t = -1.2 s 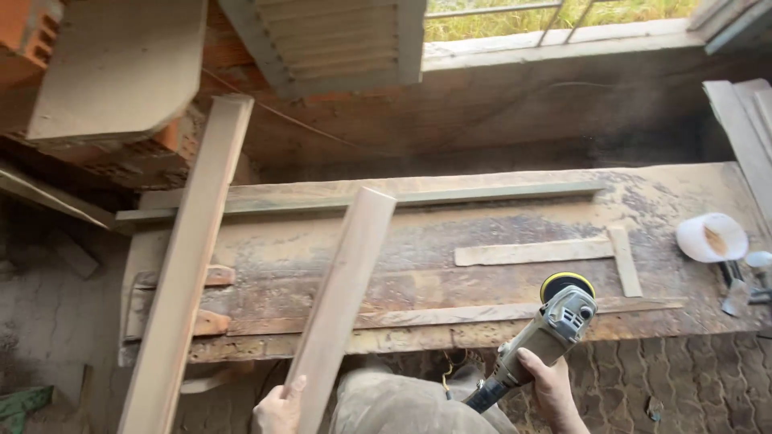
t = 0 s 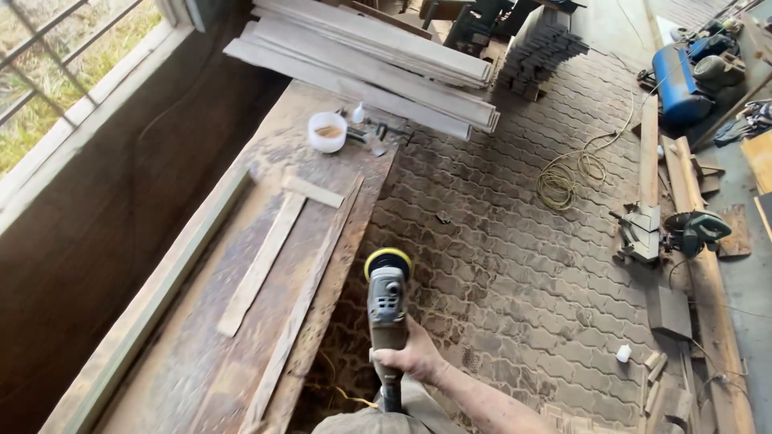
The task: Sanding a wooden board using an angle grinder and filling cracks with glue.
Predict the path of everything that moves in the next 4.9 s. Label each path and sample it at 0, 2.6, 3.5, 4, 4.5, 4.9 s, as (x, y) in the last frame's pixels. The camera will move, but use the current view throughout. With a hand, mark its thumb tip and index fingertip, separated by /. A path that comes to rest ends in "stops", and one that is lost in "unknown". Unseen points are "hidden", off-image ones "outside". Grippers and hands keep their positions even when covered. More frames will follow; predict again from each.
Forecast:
angle grinder with sanding disc: (387, 316) (359, 261) hidden hidden hidden outside
long pale wooden board: hidden (353, 115) (223, 432) outside outside outside
left hand: (297, 415)/(289, 400) (352, 286)/(328, 270) unknown
right hand: (378, 358)/(378, 326) (422, 151)/(412, 125) (317, 302)/(268, 310) (284, 339)/(246, 341) (286, 324)/(250, 328) outside

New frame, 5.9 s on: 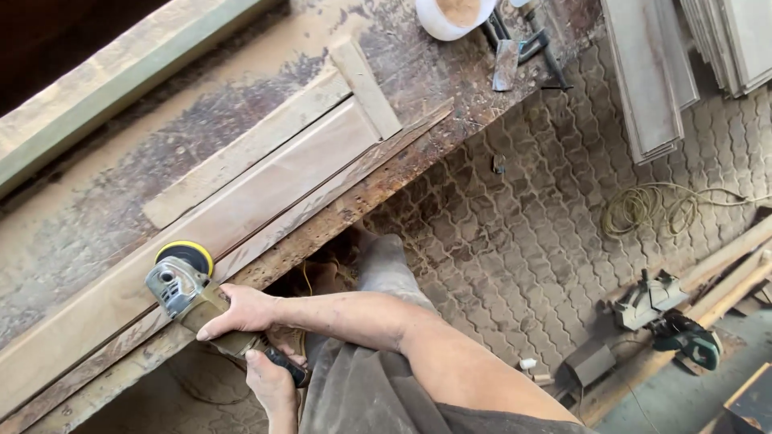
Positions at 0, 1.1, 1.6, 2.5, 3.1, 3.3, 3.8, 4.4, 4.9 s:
angle grinder with sanding disc: (201, 309) (311, 216) (329, 199) (266, 241) (168, 307) (244, 263) (348, 206) (178, 327) (301, 241)
left hand: (247, 353)/(280, 348) (323, 285)/(338, 296) (336, 273)/(341, 276) (286, 300)/(293, 312) (207, 368)/(238, 375) (265, 327)/(280, 331) (344, 270)/(342, 276) (216, 383)/(246, 383) (307, 311)/(310, 312)
right hand: (210, 335)/(215, 310) (312, 247)/(310, 228) (329, 229)/(323, 208) (251, 277)/(258, 251) (164, 354)/(184, 318) (239, 301)/(242, 272) (339, 232)/(337, 215) (168, 373)/(188, 337) (289, 278)/(289, 260)

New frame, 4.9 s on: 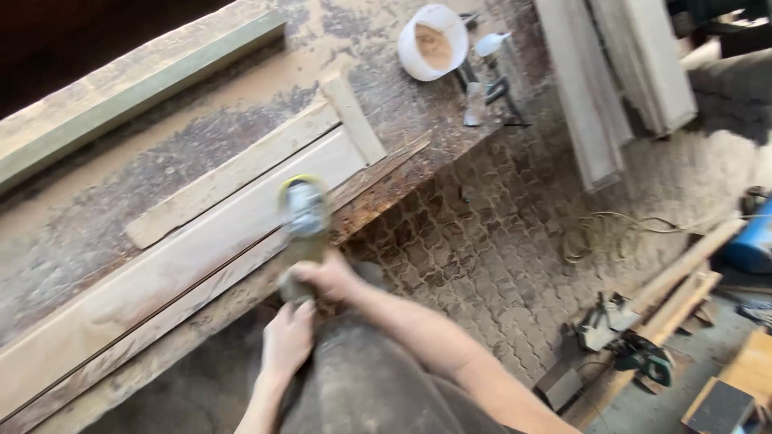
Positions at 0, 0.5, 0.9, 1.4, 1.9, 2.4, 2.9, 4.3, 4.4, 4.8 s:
angle grinder with sanding disc: (305, 236) (267, 275) (107, 379) (107, 389) (215, 311) (294, 237) (37, 388) (335, 202) (311, 213) (77, 366)
left hand: (309, 307)/(310, 309) (282, 344)/(279, 333) (165, 429)/(195, 432) outside (252, 373)/(262, 374) (293, 305)/(293, 313) outside (324, 270)/(316, 286) (303, 281)/(297, 294) (135, 424)/(165, 430)
right hand: (294, 272)/(292, 255) (258, 314)/(258, 296) outside/(116, 380) outside/(99, 388) (207, 358)/(211, 321) (284, 267)/(289, 254) outside/(27, 416) (331, 223)/(329, 216) (309, 235)/(307, 222) (48, 433)/(72, 393)

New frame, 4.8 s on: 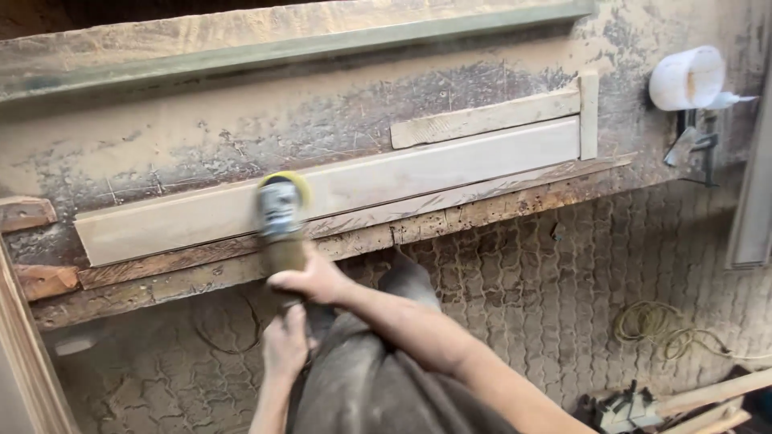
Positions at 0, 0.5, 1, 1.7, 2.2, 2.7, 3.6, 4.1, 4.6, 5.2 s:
angle grinder with sanding disc: (283, 241) (258, 250) (404, 226) (120, 294) (403, 221) (303, 248) (167, 296) (303, 261) (234, 277) (283, 278)
left hand: (299, 309)/(307, 327) (280, 316)/(298, 335) (390, 285)/(371, 299) (168, 352)/(207, 357) (396, 283)/(389, 297) (313, 319)/(314, 323) (215, 351)/(239, 354) (311, 335)/(312, 347) (260, 341)/(274, 348) (303, 344)/(320, 365)
right hand: (279, 280)/(279, 260) (255, 293)/(265, 266) (381, 250)/(383, 239) (107, 338)/(137, 310) (389, 242)/(389, 228) (291, 286)/(295, 268) (147, 338)/(172, 305) (285, 301)/(294, 262) (215, 320)/(229, 282) (282, 317)/(293, 281)

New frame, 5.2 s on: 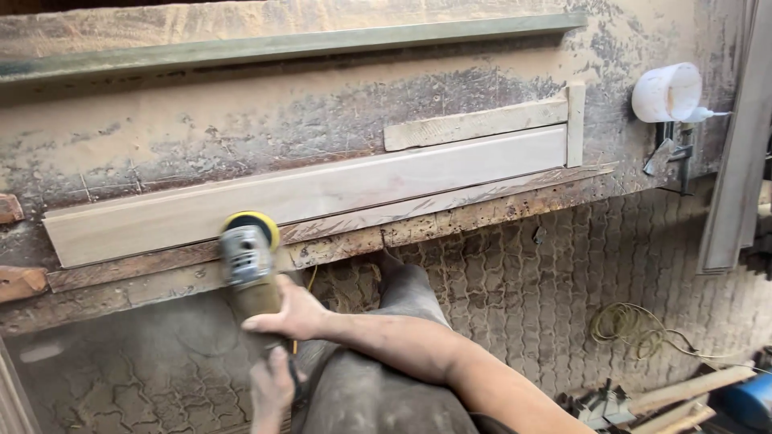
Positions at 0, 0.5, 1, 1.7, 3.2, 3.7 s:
angle grinder with sanding disc: (255, 283) (392, 252) (60, 329) (397, 221) (680, 150) (704, 148)
left hand: (276, 350)/(294, 371) (376, 315)/(363, 322) (127, 378)/(169, 372) (395, 286)/(393, 303) (437, 310)/(418, 312) (445, 316)/(423, 319)
right hand: (250, 326)/(264, 287) (377, 280)/(372, 272) (57, 377)/(78, 342) (404, 256)/(391, 232) (664, 159)/(685, 164) (676, 172)/(703, 162)

